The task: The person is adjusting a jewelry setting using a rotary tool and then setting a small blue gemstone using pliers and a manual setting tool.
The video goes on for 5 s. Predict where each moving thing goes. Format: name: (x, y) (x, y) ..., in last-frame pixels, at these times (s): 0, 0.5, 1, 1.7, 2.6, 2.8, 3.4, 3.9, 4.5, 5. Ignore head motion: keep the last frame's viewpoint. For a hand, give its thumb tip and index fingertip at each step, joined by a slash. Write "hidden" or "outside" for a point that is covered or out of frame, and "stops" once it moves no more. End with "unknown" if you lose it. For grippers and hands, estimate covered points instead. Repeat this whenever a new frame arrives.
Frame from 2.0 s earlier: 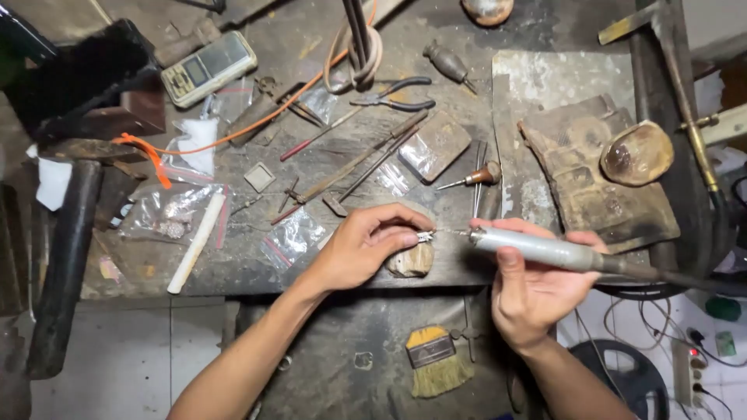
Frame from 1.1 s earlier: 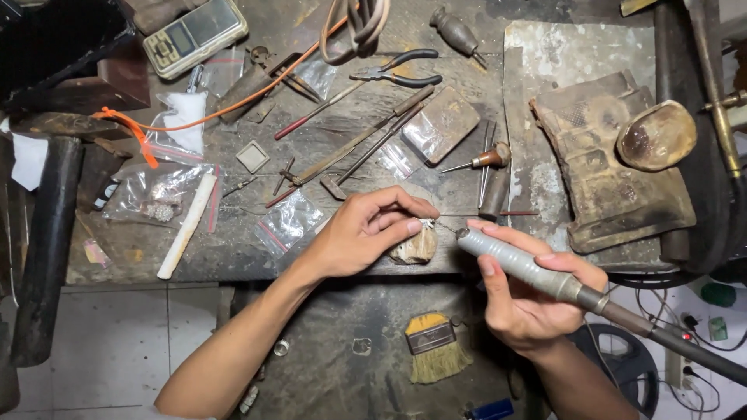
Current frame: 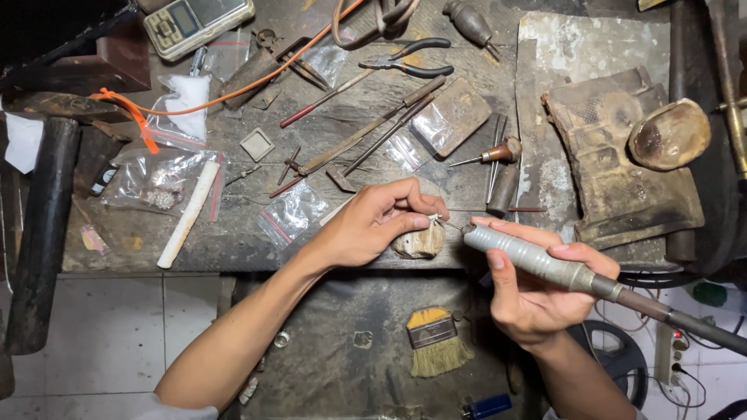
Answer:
silver rotary tool handpiece: (529, 258) (529, 257) (531, 253) (534, 244) (535, 244) (534, 244) (535, 242) (533, 245) (555, 272) (534, 266)
right hand: (495, 251)/(556, 257) (496, 248)/(558, 254) (497, 246)/(561, 246) (492, 239)/(557, 234) (489, 234)/(524, 224) (486, 233)/(520, 224) (489, 232)/(517, 224) (487, 235)/(514, 227) (514, 257)/(549, 249) (495, 256)/(528, 246)

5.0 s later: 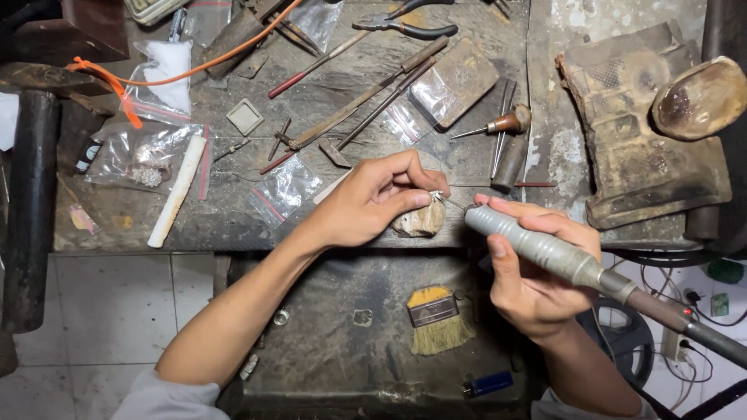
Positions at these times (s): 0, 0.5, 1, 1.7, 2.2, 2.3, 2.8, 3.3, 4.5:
silver rotary tool handpiece: (537, 246) (531, 241) (527, 237) (535, 227) (539, 224) (538, 227) (530, 210) (532, 239) (541, 218)
right hand: (495, 235)/(532, 224) (488, 228)/(524, 220) (472, 223)/(500, 207) (479, 217)/(511, 203) (482, 213)/(511, 201) (480, 215)/(512, 203) (471, 208)/(498, 191) (478, 230)/(505, 209) (486, 211)/(508, 197)

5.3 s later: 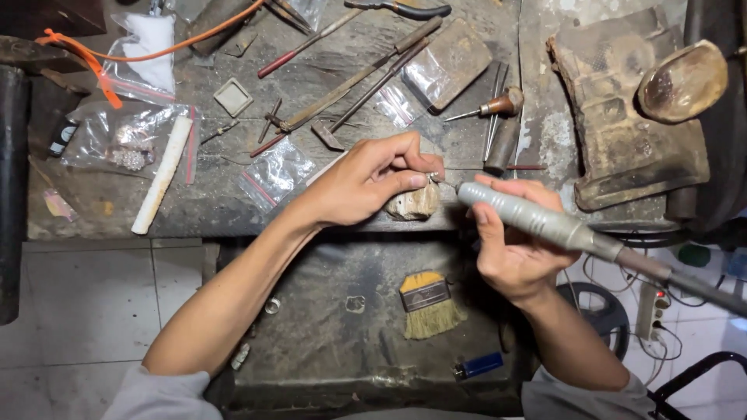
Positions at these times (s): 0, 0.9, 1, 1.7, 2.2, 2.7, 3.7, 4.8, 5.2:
silver rotary tool handpiece: (524, 216) (634, 46) (604, 54) (531, 75) stops
silver ring setting: (433, 177) (432, 177) (425, 178) (369, 286) (366, 296) (372, 282) (386, 247) (378, 251) (362, 256)
yellow-handled brush: (428, 303) (428, 303) (428, 303) (433, 313) (399, 293) (387, 320) (406, 306) stops
left hand: (428, 181)/(426, 176) (422, 178)/(422, 179) (419, 183)/(413, 174) (380, 298)/(378, 257) (372, 305)/(380, 268) (360, 295)/(366, 297) (390, 258)/(395, 236) (384, 266)/(390, 243) (369, 266)/(373, 249)
right hand: (477, 198)/(504, 189) (675, 61)/(677, 68) (643, 118)/(625, 56) (430, 320)/(444, 281) (417, 306)/(436, 282) (401, 338)/(416, 305) (478, 298)/(479, 295) (481, 303)/(493, 280) (461, 252)/(465, 241)

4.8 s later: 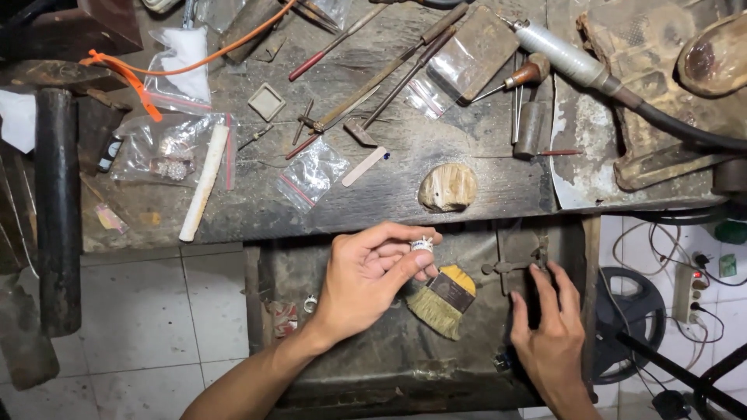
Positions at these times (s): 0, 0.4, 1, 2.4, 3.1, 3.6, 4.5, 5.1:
silver ring setting: (421, 245) (407, 251) (373, 236) (479, 172) stops
grey-handled setting tool: (529, 129) (529, 129) (529, 129) (562, 160) (527, 198) (527, 190) (530, 179) (501, 210)
left hand: (430, 260)/(433, 237) (415, 261)/(418, 243) (387, 247)/(378, 222) (481, 185)/(473, 167) (474, 171)/(486, 163) stops
right hand: (520, 293)/(532, 269) (505, 241)/(509, 230) (554, 164)/(551, 149) (582, 173)/(562, 124) (504, 185)/(502, 185) (500, 182)/(505, 178) (502, 178)/(505, 179) (494, 199)/(488, 188)

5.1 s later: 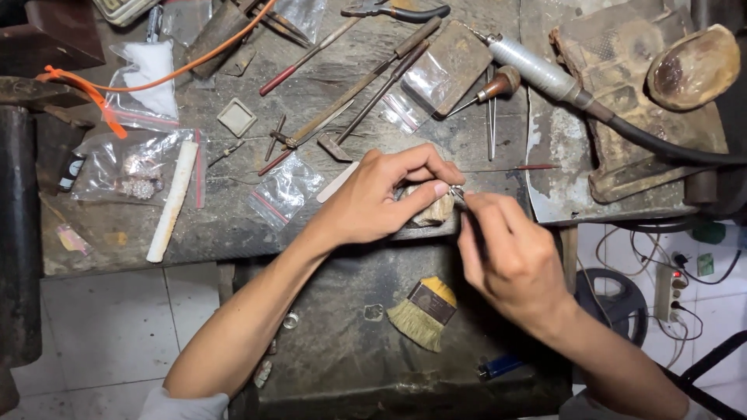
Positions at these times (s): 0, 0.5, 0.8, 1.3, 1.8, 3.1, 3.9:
grey-handled setting tool: (475, 224) (465, 224) (464, 226) (493, 232) (507, 234) (506, 213) (473, 241)
left hand: (444, 190)/(454, 185) (442, 190)/(453, 185) (442, 189)/(453, 184) (445, 190)/(453, 169) (442, 196)/(461, 180) (439, 193)/(458, 188) (439, 192)/(455, 185)
right hand: (468, 213)/(461, 203) (466, 206)/(462, 199) (464, 205)/(461, 196) (476, 206)/(477, 196) (479, 211)/(489, 207) (471, 196)/(484, 202) (459, 217)/(460, 210)

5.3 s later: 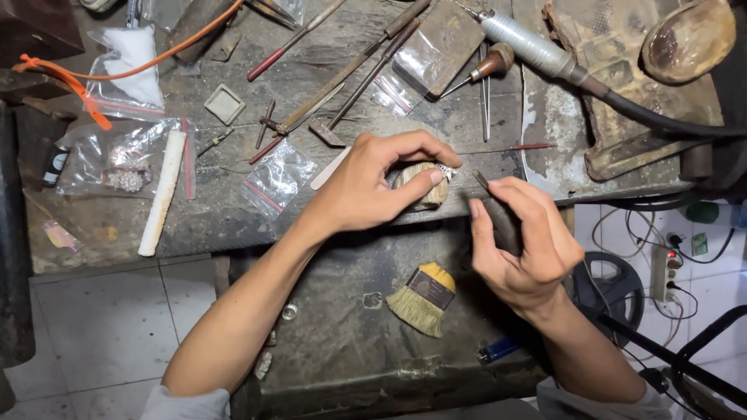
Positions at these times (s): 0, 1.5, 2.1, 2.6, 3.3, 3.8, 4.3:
grey-handled setting tool: (502, 222) (501, 218) (501, 213) (494, 220) (482, 219) stops
left hand: (437, 177)/(455, 166) (454, 184)/(466, 171) (452, 181)/(460, 169) (452, 185)/(458, 167) (457, 182)/(460, 164) (457, 183)/(458, 163) (460, 187)/(436, 165)
right hand: (478, 194)/(491, 189) (470, 201)/(479, 191) (468, 198)/(474, 194) (464, 199)/(470, 191) (461, 197)/(464, 190) stops

